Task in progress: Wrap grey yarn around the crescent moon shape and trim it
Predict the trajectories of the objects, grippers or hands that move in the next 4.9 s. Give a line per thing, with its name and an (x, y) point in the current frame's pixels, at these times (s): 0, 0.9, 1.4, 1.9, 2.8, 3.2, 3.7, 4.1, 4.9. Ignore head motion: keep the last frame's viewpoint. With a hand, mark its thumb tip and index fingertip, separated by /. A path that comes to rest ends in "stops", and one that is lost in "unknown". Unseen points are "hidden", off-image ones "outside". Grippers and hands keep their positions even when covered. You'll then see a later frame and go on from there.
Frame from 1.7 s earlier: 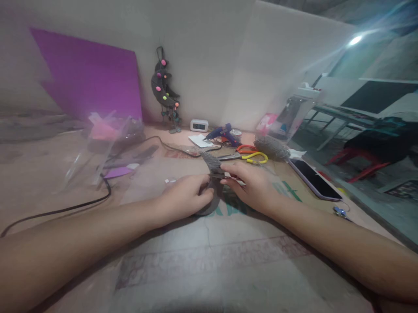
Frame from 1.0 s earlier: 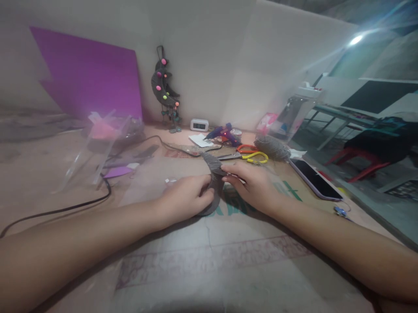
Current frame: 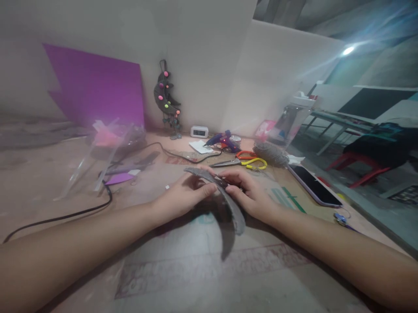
grey yarn-wrapped crescent moon: (223, 193) (218, 204) (218, 207) (217, 209) (216, 209) (214, 200) (220, 195) (214, 195) (209, 190)
small thread snips: (225, 183) (230, 177) (229, 177) (229, 178) (229, 177) (230, 169) (232, 173) (228, 178) (228, 169)
left hand: (218, 184)/(215, 180) (213, 176)/(216, 182) (215, 178)/(215, 187) (216, 179)/(213, 190) (215, 180)/(213, 190) (211, 174)/(211, 183) (218, 182)/(214, 180) (214, 178)/(212, 178) (210, 172)/(206, 176)
right hand: (225, 188)/(220, 177) (226, 181)/(221, 172) (226, 181)/(222, 172) (226, 181)/(222, 173) (226, 182)/(221, 174) (230, 175)/(227, 167) (229, 177)/(225, 170) (227, 182)/(221, 173) (229, 175)/(226, 167)

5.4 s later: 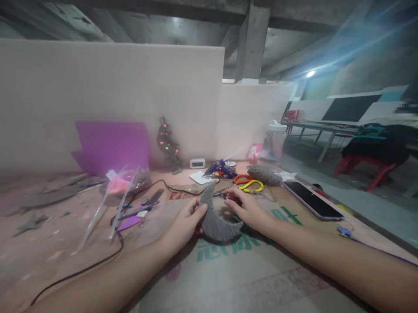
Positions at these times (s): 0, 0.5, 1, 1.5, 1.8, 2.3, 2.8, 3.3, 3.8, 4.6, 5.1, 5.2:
grey yarn-wrapped crescent moon: (212, 224) (213, 226) (213, 226) (210, 221) (210, 216) (199, 197) (197, 197) (198, 197) (198, 192) stops
small thread snips: (227, 197) (224, 198) (224, 200) (225, 195) (226, 195) (230, 200) (234, 205) (232, 211) (233, 213) (227, 204) (224, 207) (223, 207)
left hand: (212, 205)/(210, 207) (212, 204)/(209, 207) (212, 205)/(210, 207) (206, 202)/(205, 206) (210, 205)/(207, 202) (204, 201)/(204, 202) (214, 213)/(212, 217) (214, 213)/(208, 230) (212, 211)/(209, 227) (210, 208)/(208, 224) (208, 212)/(205, 224) (207, 213)/(205, 224)
right hand: (226, 201)/(223, 195) (226, 203)/(223, 197) (225, 203)/(222, 198) (227, 201)/(224, 195) (228, 200)/(225, 194) (228, 206)/(226, 199) (227, 209)/(233, 209) (224, 213)/(229, 212) (224, 216)/(228, 212) (224, 207)/(218, 200) (223, 210)/(218, 204) (223, 210)/(218, 204)

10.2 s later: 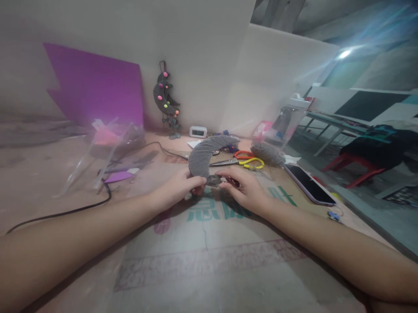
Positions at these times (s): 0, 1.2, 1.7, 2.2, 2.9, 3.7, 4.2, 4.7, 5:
grey yarn-wrapped crescent moon: (201, 156) (201, 156) (204, 159) (207, 159) (204, 188) (195, 202) (200, 195) stops
left hand: (206, 182)/(201, 190) (206, 182)/(200, 189) (207, 186)/(204, 190) (208, 187)/(206, 189) (212, 179)/(217, 181) (201, 176)/(207, 178) (205, 172)/(204, 175) stops

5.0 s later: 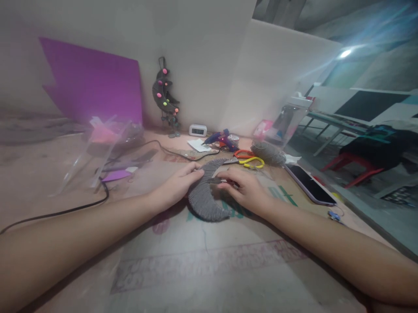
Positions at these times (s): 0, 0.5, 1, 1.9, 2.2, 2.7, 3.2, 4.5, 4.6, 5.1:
small thread snips: (221, 181) (222, 180) (221, 180) (224, 177) (224, 176) (224, 177) (225, 175) stops
right hand: (218, 185)/(216, 181) (219, 184)/(218, 180) (220, 183)/(218, 180) (221, 181)/(219, 173) (222, 181)/(219, 174) (221, 181)/(220, 176) (222, 180)/(220, 171) stops

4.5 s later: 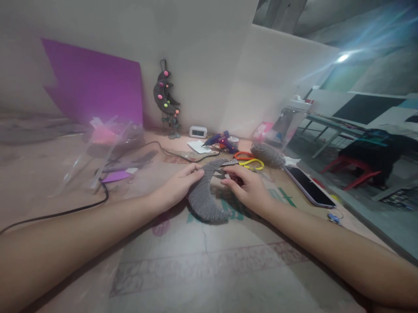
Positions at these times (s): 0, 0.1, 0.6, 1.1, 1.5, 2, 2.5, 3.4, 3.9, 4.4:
grey yarn-wrapped crescent moon: (200, 195) (199, 195) (200, 195) (200, 195) (202, 196) (202, 196) (200, 184) (199, 184) (195, 178) (195, 177)
small thread snips: (225, 176) (226, 175) (227, 176) (227, 174) (227, 172) (228, 173) (232, 166) (245, 167) (249, 171) (257, 170)
left hand: (207, 172)/(207, 175) (207, 171)/(207, 175) (208, 173)/(207, 177) (207, 171)/(206, 175) (207, 173)/(206, 178) (208, 173)/(206, 178) (201, 165)/(201, 169) (204, 167)/(200, 166) stops
right hand: (223, 180)/(221, 172) (223, 181)/(221, 172) (223, 179)/(219, 174) (224, 179)/(222, 170) (225, 177)/(223, 168) (225, 177)/(222, 171) (233, 167)/(227, 167) (244, 156)/(240, 170) (262, 159)/(255, 158) (298, 216)/(265, 222)

